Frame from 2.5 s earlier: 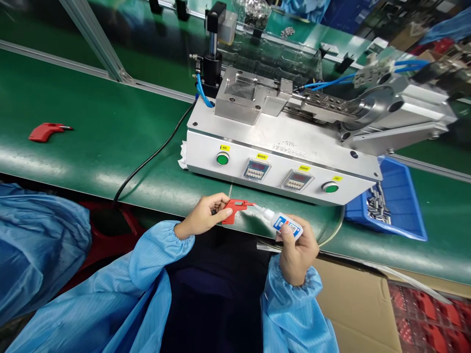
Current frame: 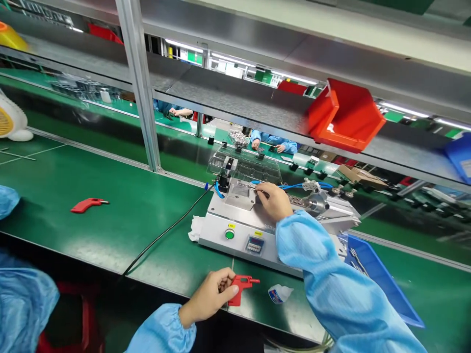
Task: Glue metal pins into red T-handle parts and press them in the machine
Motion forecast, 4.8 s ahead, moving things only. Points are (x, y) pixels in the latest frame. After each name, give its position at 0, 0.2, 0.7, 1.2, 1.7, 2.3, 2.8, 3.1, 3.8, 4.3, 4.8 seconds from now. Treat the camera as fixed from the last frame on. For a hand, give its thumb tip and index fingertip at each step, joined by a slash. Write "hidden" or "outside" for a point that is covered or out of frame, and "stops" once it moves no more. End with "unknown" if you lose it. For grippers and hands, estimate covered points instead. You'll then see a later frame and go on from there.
red plastic T-handle part: (239, 285) (240, 282) (234, 250) (243, 185) (244, 185) (244, 183) (191, 210) (164, 229) (182, 239) (180, 237) (192, 218)
white wiping cloth: (196, 228) (196, 228) (196, 228) (196, 228) (196, 228) (196, 228) (196, 228) (188, 235) (194, 246) (191, 242) (185, 235)
left hand: (241, 284)/(236, 288) (240, 280)/(238, 283) (235, 245)/(234, 239) (242, 182)/(245, 181) (243, 188)/(242, 184) (245, 184)/(243, 181) (193, 213)/(194, 208) (166, 231)/(168, 225) (182, 243)/(185, 237) (180, 242)/(184, 235) (196, 221)/(199, 216)
right hand: (258, 190)/(252, 191) (264, 205)/(259, 200) (295, 262)/(285, 258) (317, 293)/(306, 291) (308, 296)/(298, 295) (306, 305)/(295, 304) (188, 272)/(178, 254) (188, 248)/(182, 245) (197, 239)/(199, 241) (195, 238)/(197, 240) (187, 277)/(181, 270)

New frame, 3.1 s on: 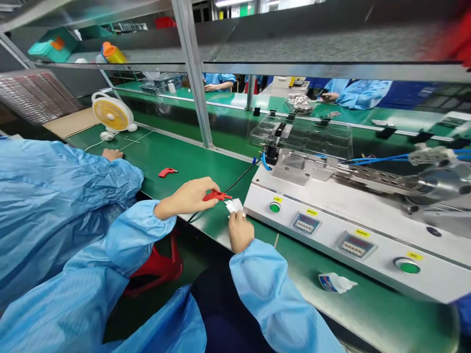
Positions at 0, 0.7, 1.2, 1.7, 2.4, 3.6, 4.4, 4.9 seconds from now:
red plastic T-handle part: (214, 196) (228, 207) (227, 204) (238, 189) (303, 164) (295, 165) stops
white wiping cloth: (235, 207) (240, 217) (238, 214) (234, 209) (234, 209) hidden hidden hidden
left hand: (216, 198)/(218, 194) (228, 210)/(232, 206) (227, 208)/(230, 204) (241, 191)/(244, 188) (297, 162)/(295, 160) (267, 198)/(268, 198) (268, 213)/(261, 214) (268, 212)/(262, 216)
right hand: (235, 218)/(230, 216) (241, 208)/(244, 212) (240, 208)/(242, 212) (233, 241)/(228, 234) (251, 243)/(246, 244) (356, 290)/(347, 278) (412, 270)/(412, 268) (413, 276)/(417, 269)

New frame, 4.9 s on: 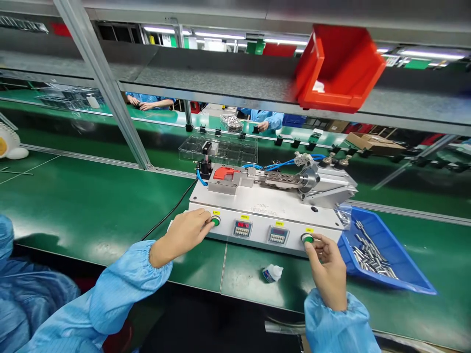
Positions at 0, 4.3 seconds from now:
left hand: (208, 222)/(204, 227) (216, 264)/(210, 271)
right hand: (305, 240)/(308, 234) outside

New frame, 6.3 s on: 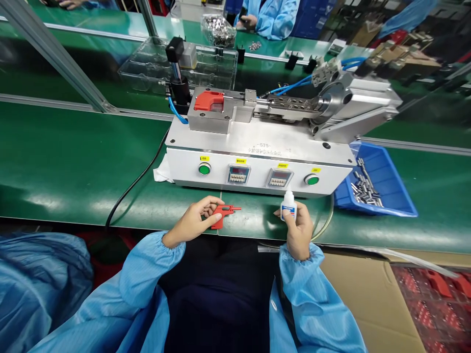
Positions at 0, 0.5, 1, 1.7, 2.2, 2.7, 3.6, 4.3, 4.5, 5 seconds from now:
small white glue bottle with blue label: (288, 207) (279, 208) (278, 208) (277, 208) (277, 209) (276, 209) (277, 209) (279, 207) (278, 217) (270, 214)
right hand: (282, 206)/(283, 203) (273, 210)/(274, 205) (274, 210)/(273, 208) (272, 210)/(272, 206) (272, 210)/(272, 206) (272, 210)/(272, 206) (272, 210)/(272, 206) (276, 210)/(274, 206) (278, 214)/(272, 205) (264, 207)/(262, 205)

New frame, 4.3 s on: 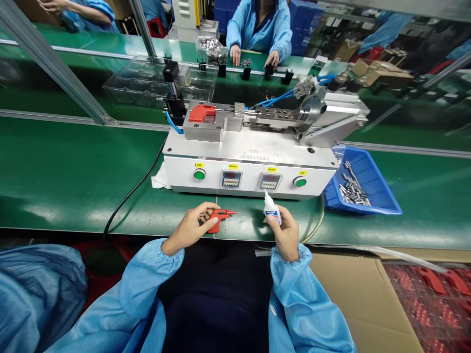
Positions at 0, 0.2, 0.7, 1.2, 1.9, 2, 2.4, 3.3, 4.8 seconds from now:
small white glue bottle with blue label: (272, 209) (271, 218) (263, 216) (262, 215) (262, 216) (264, 214) (264, 219) stops
right hand: (269, 212)/(267, 208) (270, 215)/(265, 207) (257, 209)/(256, 208) (254, 209)/(255, 209) (254, 210)/(255, 209) (258, 211)/(257, 208) (259, 224)/(259, 214) (344, 178)/(347, 179) (218, 111)/(211, 112)

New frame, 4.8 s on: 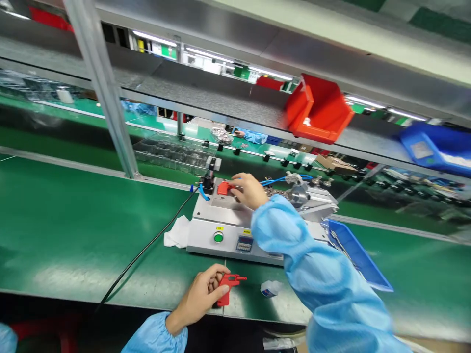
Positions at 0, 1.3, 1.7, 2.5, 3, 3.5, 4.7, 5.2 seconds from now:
red plastic T-handle part: (224, 187) (268, 226) (266, 225) (267, 226) (267, 226) (268, 226) hidden hidden
red plastic T-handle part: (227, 284) (231, 186) (231, 184) (225, 190) stops
left hand: (230, 283)/(230, 275) (232, 183)/(233, 181) (228, 185)/(229, 182) (213, 243)/(216, 237) (213, 239)/(211, 237) (267, 228)/(264, 221) unknown
right hand: (232, 188)/(226, 187) (273, 228)/(268, 217) (273, 227)/(267, 218) (300, 265)/(295, 263) (299, 252)/(303, 256) (278, 274)/(279, 283) (348, 340)/(342, 337) outside

